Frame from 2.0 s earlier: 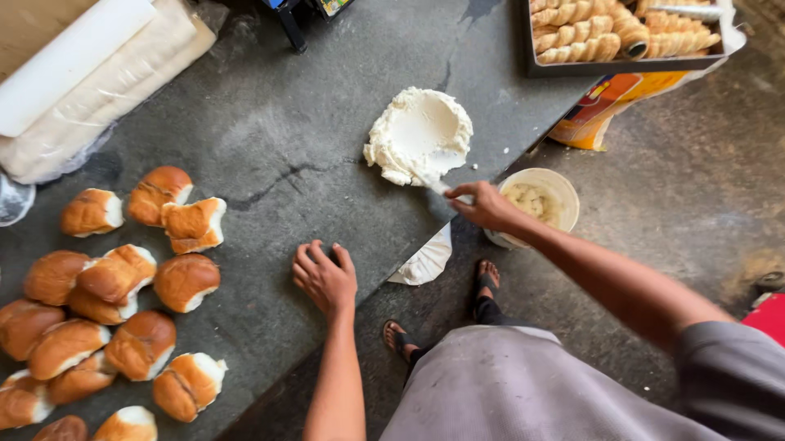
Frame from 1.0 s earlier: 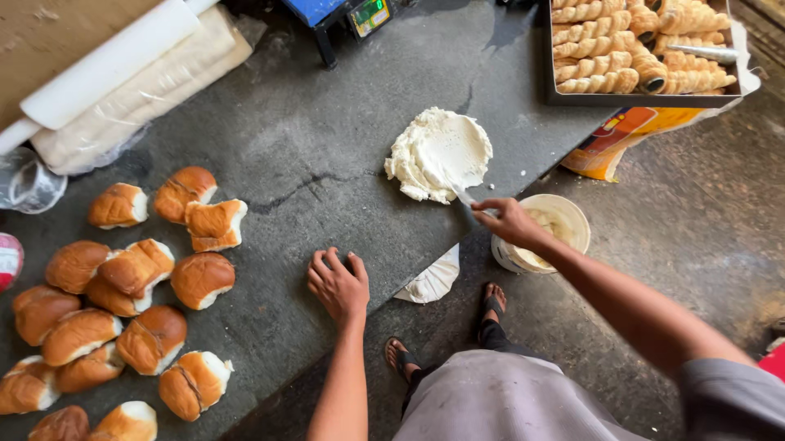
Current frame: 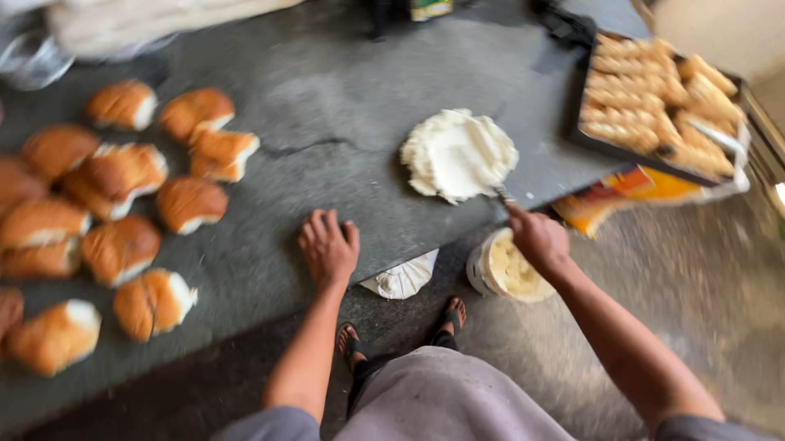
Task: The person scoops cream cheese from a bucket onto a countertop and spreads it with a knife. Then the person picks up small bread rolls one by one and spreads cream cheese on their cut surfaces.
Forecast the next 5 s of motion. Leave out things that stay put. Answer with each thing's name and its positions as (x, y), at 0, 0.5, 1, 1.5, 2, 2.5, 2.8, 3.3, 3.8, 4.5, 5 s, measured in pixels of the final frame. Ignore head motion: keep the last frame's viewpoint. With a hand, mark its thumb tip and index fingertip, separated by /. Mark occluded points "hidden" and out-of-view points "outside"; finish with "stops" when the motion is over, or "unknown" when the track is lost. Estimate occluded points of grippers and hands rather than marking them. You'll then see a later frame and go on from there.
palette knife with red handle: (509, 202) (535, 190) (527, 208) (477, 250) (502, 196) (493, 209) (510, 198) (483, 221) (540, 156) (493, 194) (471, 185)
mound of white cream cheese: (459, 154) (461, 168) (458, 170) (466, 172) (451, 152) (461, 159) (467, 163) (463, 170) (451, 149) (446, 144) (444, 148)
right hand: (506, 221)/(504, 209) (533, 214)/(536, 184) (531, 228)/(536, 203) (481, 264)/(482, 236) (504, 215)/(494, 191) (498, 208)/(504, 211) (512, 214)/(509, 207) (492, 216)/(488, 210) (519, 184)/(514, 179) (483, 194)/(483, 192) (472, 196)/(466, 195)

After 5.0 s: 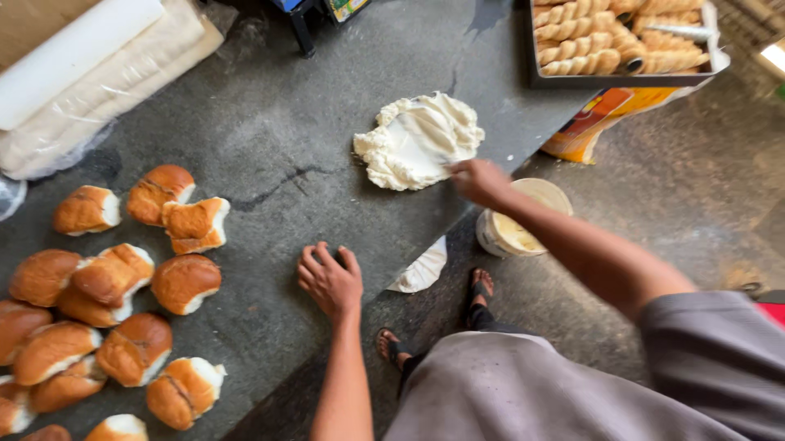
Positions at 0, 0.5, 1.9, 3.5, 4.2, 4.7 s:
palette knife with red handle: (456, 169) (488, 169) (412, 181) (477, 178) (455, 182) (536, 147)
right hand: (460, 180)/(454, 180) (488, 164)/(483, 163) (418, 192)/(414, 184) (501, 170)/(490, 161) (455, 187)/(447, 178) (544, 163)/(537, 139)

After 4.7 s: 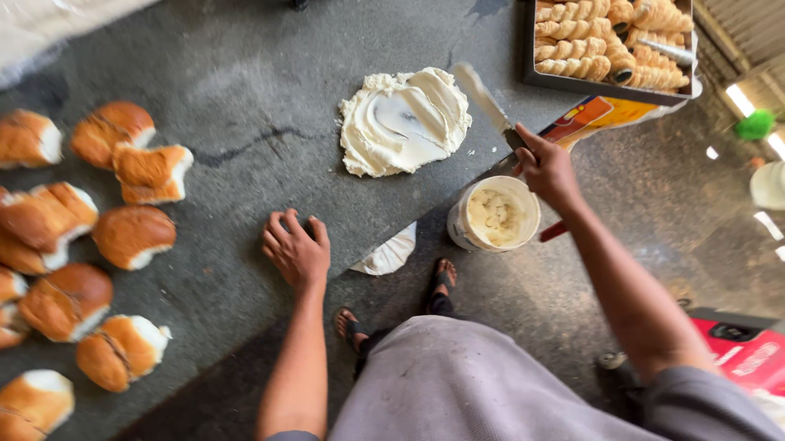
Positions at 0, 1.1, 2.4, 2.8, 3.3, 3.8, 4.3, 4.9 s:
palette knife with red handle: (513, 138) (430, 151) (449, 149) (453, 157) (432, 181) (461, 159) (459, 132) (455, 169)
mound of white cream cheese: (405, 121) (394, 110) (404, 120) (423, 124) (412, 124) (404, 117) (402, 104) (420, 131)
right hand: (518, 156)/(515, 130) (446, 170)/(429, 157) (447, 163)/(445, 148) (448, 174)/(445, 160) (436, 184)/(434, 172) (463, 155)/(459, 149) (453, 157)/(446, 146) (462, 184)/(448, 158)

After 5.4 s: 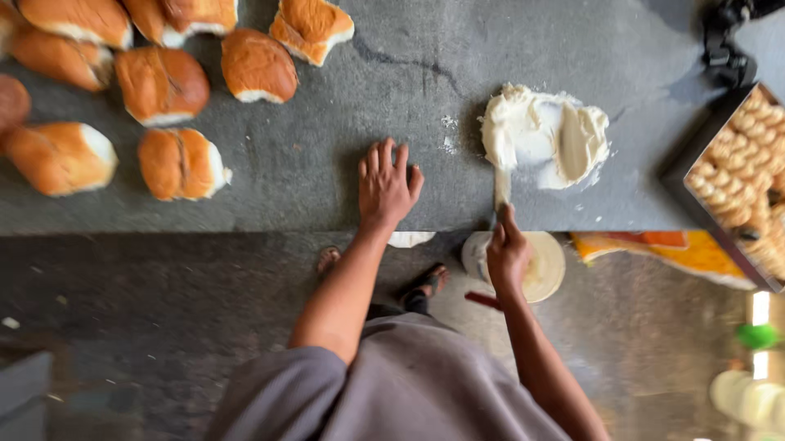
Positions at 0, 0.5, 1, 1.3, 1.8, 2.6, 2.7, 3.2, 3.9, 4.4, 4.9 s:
palette knife with red handle: (503, 214) (586, 201) (507, 166) (481, 210) (611, 222) (581, 188) (549, 185) (576, 217) (568, 196) (553, 184) (608, 200)
mound of white cream cheese: (546, 136) (552, 125) (550, 128) (575, 129) (571, 132) (548, 132) (550, 133) (555, 147) (555, 137) (552, 135) (547, 130)
right hand: (500, 232)/(510, 210) (578, 221)/(587, 200) (506, 179)/(515, 159) (485, 213)/(485, 194) (612, 232)/(608, 211) (560, 205)/(556, 191) (552, 201)/(548, 192) (594, 210)/(590, 206) (569, 194)/(562, 179) (548, 196)/(547, 180) (606, 217)/(617, 195)

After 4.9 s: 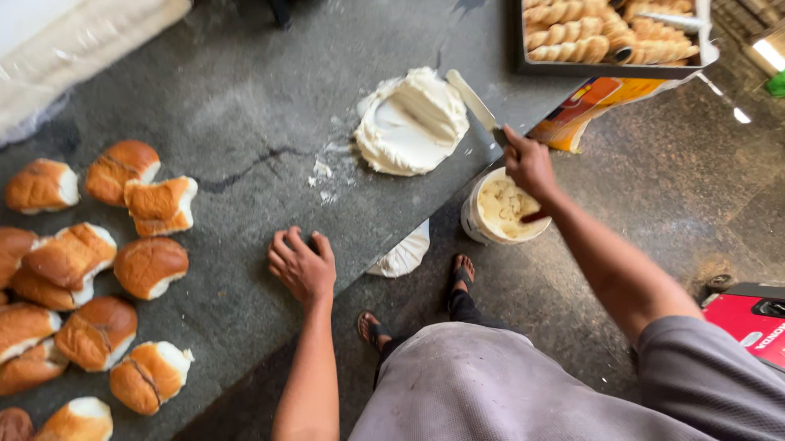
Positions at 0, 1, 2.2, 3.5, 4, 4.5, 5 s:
palette knife with red handle: (498, 135) (505, 129) (450, 206) (422, 214) (400, 235) (488, 223) (510, 59)
left hand: (314, 234)/(295, 231) (323, 236)/(304, 231) (331, 235)/(311, 229) (323, 233)/(304, 228) (319, 232)/(302, 229) (325, 236)/(305, 232) (285, 221)/(262, 218)
right hand: (508, 149)/(502, 125) (518, 154)/(509, 127) (461, 226)/(447, 214) (446, 234)/(430, 219) (420, 250)/(411, 239) (472, 211)/(468, 193) (482, 92)/(499, 69)

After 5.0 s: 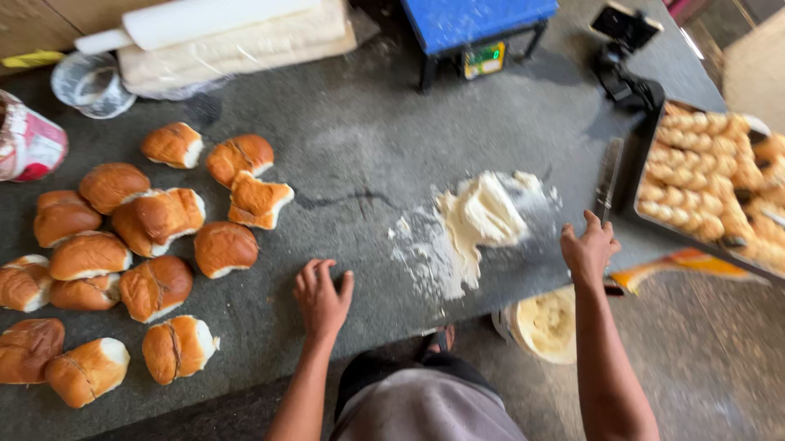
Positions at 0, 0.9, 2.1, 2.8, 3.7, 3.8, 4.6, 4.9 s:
palette knife with red handle: (604, 208) hidden (640, 284) stops
long knife with black handle: hidden hidden (314, 180) (211, 293) (344, 292) (377, 306) (560, 361) (588, 361)
small bread roll: (179, 348) (179, 348) (179, 348) (179, 348) (237, 391) (241, 391) (297, 328) (337, 313)
mound of white cream cheese: (485, 214) (485, 214) (485, 214) (485, 214) (485, 214) (485, 214) (485, 214) (519, 249)
left hand: (349, 269)/(331, 259) (341, 239)/(330, 232) (333, 231)/(324, 223) (214, 402)/(245, 410) (196, 402)/(190, 396) (212, 397)/(197, 394) (277, 323)/(292, 307) (323, 307)/(341, 298)
right hand: (567, 226)/(589, 212) outside (329, 226)/(341, 223) (194, 334)/(202, 311) (347, 312)/(345, 304) (374, 331)/(377, 316) (553, 353)/(551, 325) (576, 361)/(570, 331)

